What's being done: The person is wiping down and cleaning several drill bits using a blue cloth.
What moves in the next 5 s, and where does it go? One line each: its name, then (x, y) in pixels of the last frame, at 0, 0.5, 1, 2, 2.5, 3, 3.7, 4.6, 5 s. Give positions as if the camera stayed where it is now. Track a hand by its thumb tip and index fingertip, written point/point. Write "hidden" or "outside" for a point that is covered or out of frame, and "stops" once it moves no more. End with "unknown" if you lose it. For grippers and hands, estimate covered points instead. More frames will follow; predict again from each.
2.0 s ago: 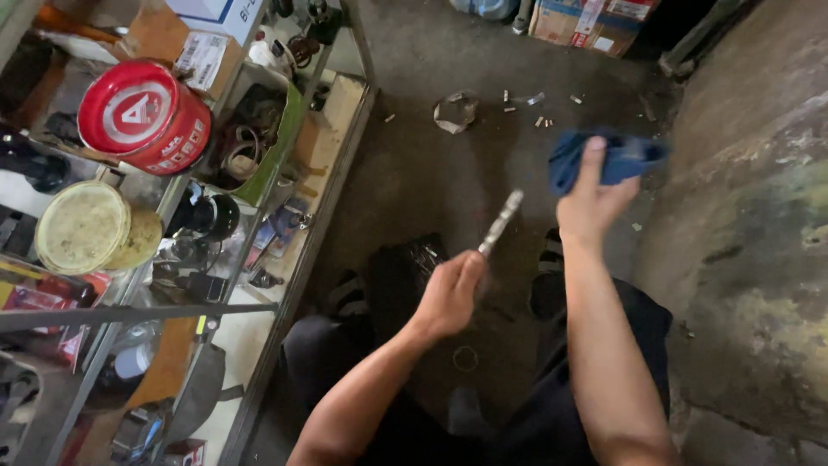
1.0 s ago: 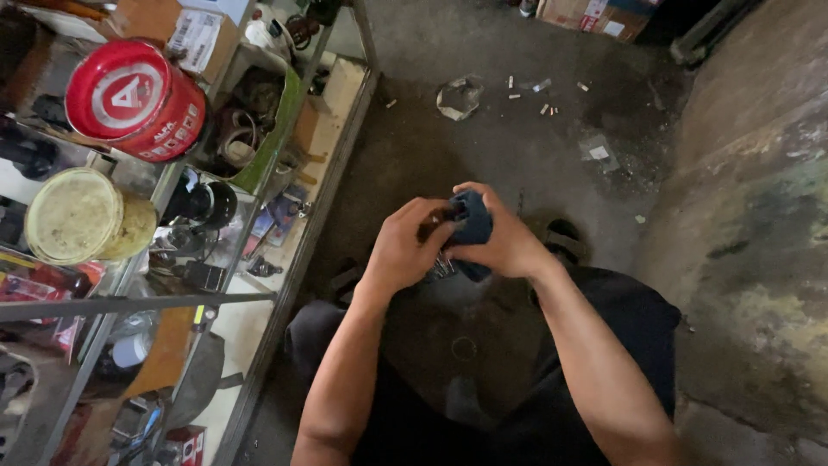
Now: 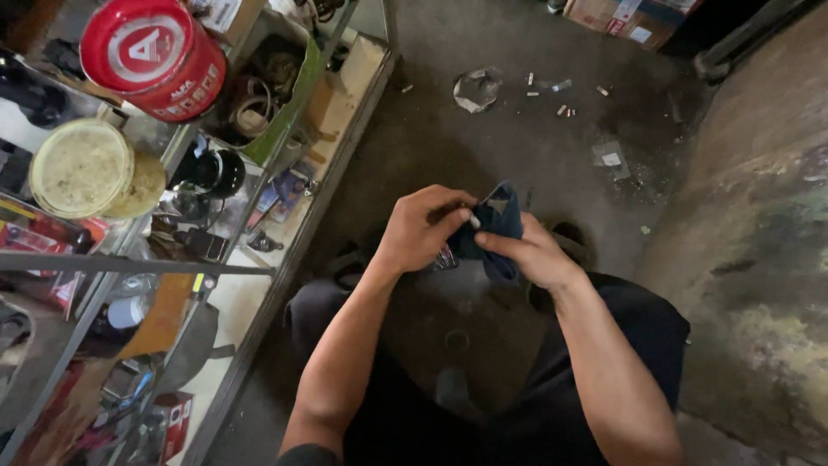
blue cloth: (497, 229) (488, 230) (490, 226) (547, 194) (575, 190) (568, 197) (552, 207) (570, 206) (578, 206)
large silver drill bit: (471, 217) (452, 203) (439, 179) (474, 174) (537, 195) (512, 169) (514, 171) (532, 194) (520, 208)
left hand: (464, 212)/(469, 199) (438, 183)/(440, 178) (434, 180)/(438, 165) (485, 221)/(464, 167) (516, 247)/(507, 224) (490, 215)/(495, 211) (493, 218)/(495, 211) (501, 236)/(507, 235) (490, 231)/(491, 255)
right hand: (482, 238)/(477, 228) (474, 241)/(479, 219) (475, 233)/(480, 206) (533, 196)/(537, 183) (548, 190)/(556, 177) (537, 201)/(566, 174) (527, 210)/(545, 187) (549, 195)/(545, 194) (554, 194)/(556, 190)

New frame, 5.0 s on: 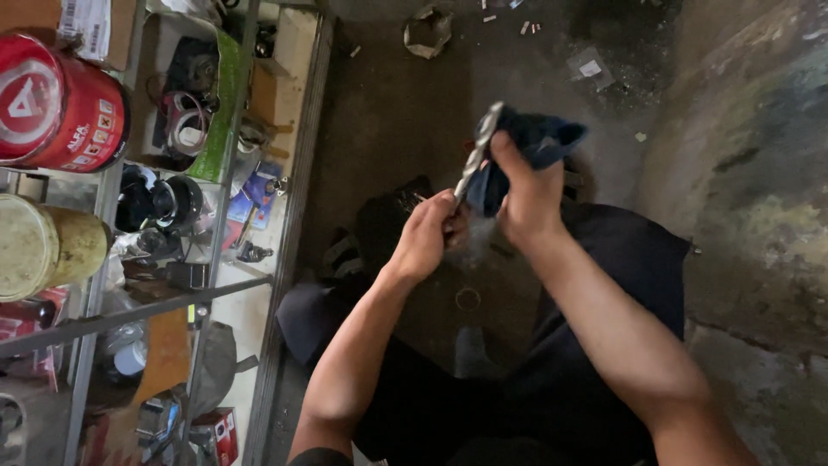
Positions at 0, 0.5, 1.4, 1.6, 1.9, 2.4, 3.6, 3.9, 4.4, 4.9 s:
blue cloth: (528, 145) (513, 155) (469, 171) (455, 185) (469, 190) (458, 222) (547, 129) (473, 171) (493, 161) (524, 142)
large silver drill bit: (475, 159) (461, 169) (393, 169) (396, 159) (398, 156) (409, 163) (460, 145) (448, 136) (462, 142) (465, 169)
left hand: (449, 193)/(457, 218) (442, 182)/(437, 225) (385, 163)/(391, 158) (396, 159)/(409, 149) (401, 161)/(412, 146) (406, 164)/(425, 155) (438, 186)/(448, 214) (431, 188)/(436, 214) (443, 196)/(444, 217) (448, 203)/(447, 219)
right hand: (498, 138)/(501, 133) (486, 150)/(490, 146) (442, 191)/(444, 164) (438, 201)/(445, 163) (444, 210)/(449, 174) (438, 239)/(437, 206) (543, 108)/(559, 95) (451, 172)/(465, 156) (468, 159)/(486, 145) (497, 131)/(519, 123)

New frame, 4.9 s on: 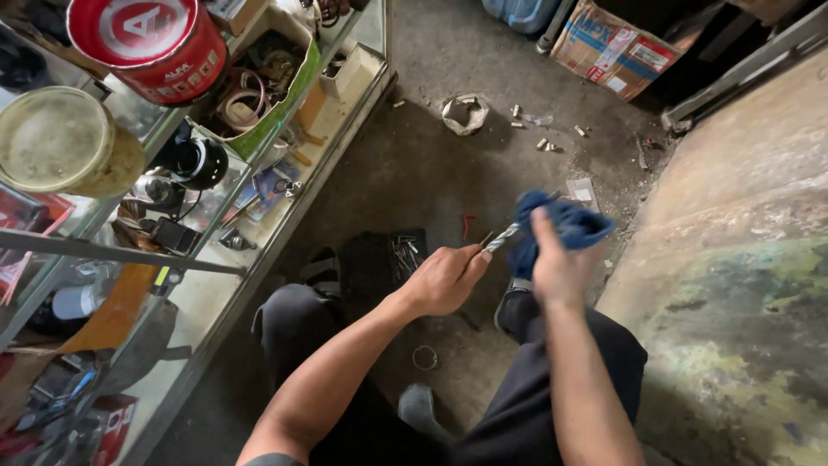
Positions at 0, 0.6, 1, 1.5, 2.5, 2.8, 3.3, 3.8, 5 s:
blue cloth: (560, 228) (540, 237) (511, 252) (475, 261) (543, 224) (504, 246) (545, 239) (616, 224) (530, 243)
large silver drill bit: (510, 232) (520, 220) (494, 226) (417, 212) (496, 226) (491, 212) (490, 217) (516, 238) (506, 229)
left hand: (487, 254)/(476, 268) (487, 255)/(475, 270) (462, 222)/(479, 228) (393, 186)/(403, 184) (469, 249)/(467, 259) (464, 245)/(463, 246) (472, 246)/(468, 243) (483, 264)/(479, 258) (489, 270)/(491, 267)
right hand: (542, 211)/(560, 212) (529, 223)/(530, 214) (496, 244)/(503, 243) (458, 263)/(466, 253) (529, 214)/(535, 198) (487, 243)/(501, 210) (520, 230)/(528, 206) (621, 214)/(611, 195) (513, 243)/(522, 228)

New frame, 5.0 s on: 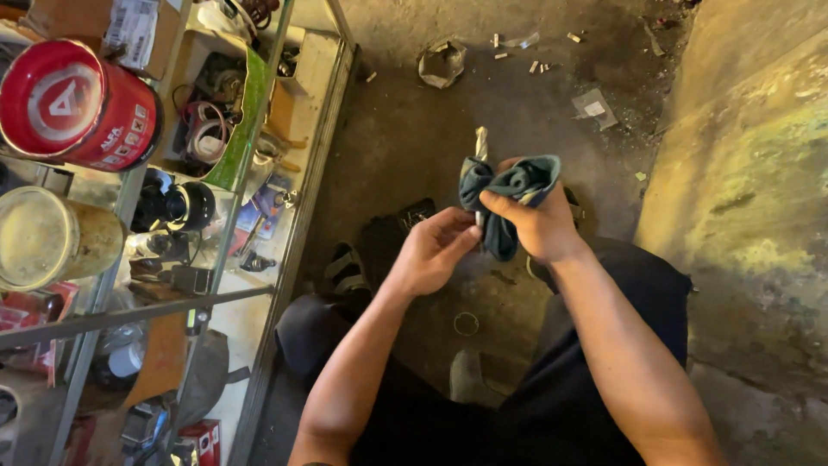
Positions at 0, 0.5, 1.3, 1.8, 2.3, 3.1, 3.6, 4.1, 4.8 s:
blue cloth: (507, 192) (463, 229) (449, 238) (461, 210) (454, 236) (455, 244) (454, 258) (442, 245) (463, 225)
large silver drill bit: (480, 184) (417, 198) (412, 217) (398, 206) (414, 213) (425, 219) (400, 200) (393, 202) (348, 153)
left hand: (476, 231)/(479, 226) (412, 190)/(431, 190) (385, 174)/(419, 167) (368, 170)/(395, 168) (388, 169)/(411, 172) (414, 180)/(429, 181) (373, 164)/(389, 168) (374, 165)/(370, 173) (360, 164)/(373, 165)
right hand: (489, 197)/(495, 178) (451, 243)/(452, 219) (427, 246)/(428, 223) (445, 205)/(445, 189) (439, 237)/(433, 235) (455, 202)/(431, 234) (446, 215)/(426, 244) (426, 235)/(428, 244) (462, 201)/(447, 203)

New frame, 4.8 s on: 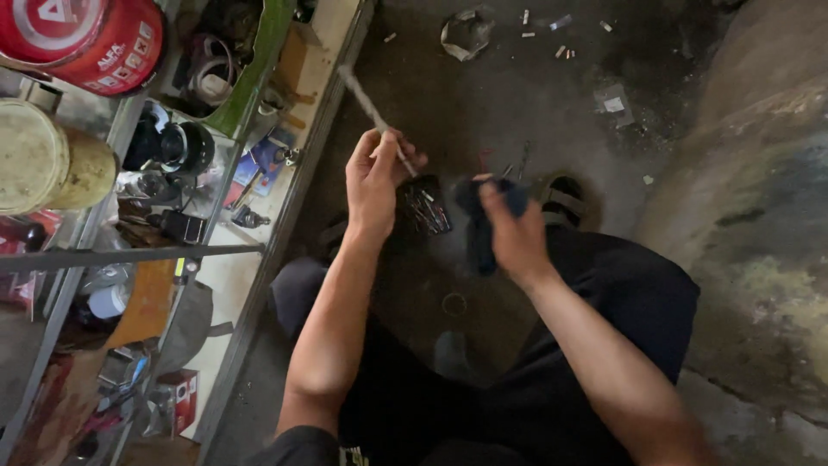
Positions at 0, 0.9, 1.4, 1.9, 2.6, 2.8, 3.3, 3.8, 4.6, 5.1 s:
blue cloth: (486, 214) (549, 168) (543, 186) (494, 201) (402, 169) (409, 161) (423, 175) (421, 170) (341, 162) (354, 161)
large silver drill bit: (378, 120) (641, 206) (575, 236) (470, 247) (358, 238) (387, 214) (411, 204) (422, 208) (410, 186) (371, 226)
left hand: (390, 134)/(402, 138) (482, 202)/(479, 234) (477, 207)/(483, 230) (464, 224)/(476, 231) (370, 180)/(419, 163) (377, 175)/(404, 150) (416, 158)/(429, 146) (423, 158)/(410, 118) (282, 140)/(325, 118) (304, 144)/(359, 140)
right hand: (491, 189)/(472, 189) (585, 130)/(553, 141) (575, 149)/(535, 155) (507, 166)/(481, 174) (420, 244)/(431, 221) (434, 219)/(440, 197) (454, 204)/(456, 214) (469, 213)/(454, 230) (460, 219)/(448, 239) (444, 250)/(446, 267)

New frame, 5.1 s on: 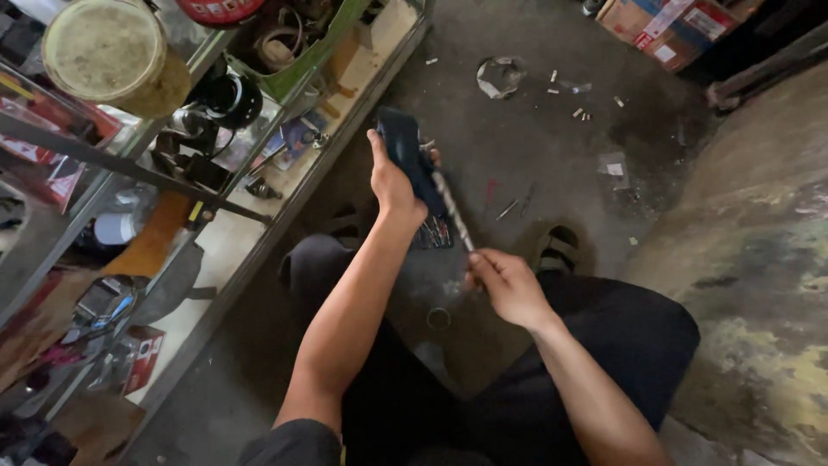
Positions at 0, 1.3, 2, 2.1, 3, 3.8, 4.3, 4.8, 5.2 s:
blue cloth: (409, 158) (382, 140) (399, 162) (402, 162) (416, 150) (430, 146) (466, 137) (502, 173) (493, 166)
large silver drill bit: (452, 210) (495, 224) (499, 237) (505, 228) (524, 197) (524, 197) hidden hidden hidden
thin metal drill bit: hidden hidden hidden hidden (436, 254) (434, 229) (512, 145) (510, 148) hidden
left hand: (369, 132)/(417, 141) (357, 117)/(391, 123) (385, 129)/(408, 136) (386, 132)/(410, 138) (403, 122)/(420, 124) (415, 117)/(437, 124) (432, 110)/(468, 108) (482, 167)/(507, 163) (477, 154)/(495, 156)
right hand: (474, 257)/(468, 275) (482, 255)/(478, 262) (460, 266)/(461, 270) (468, 256)/(465, 264) (431, 273)/(435, 271) (442, 244)/(435, 250) (527, 172)/(517, 171) (525, 185)/(527, 186) (509, 192)/(517, 194)

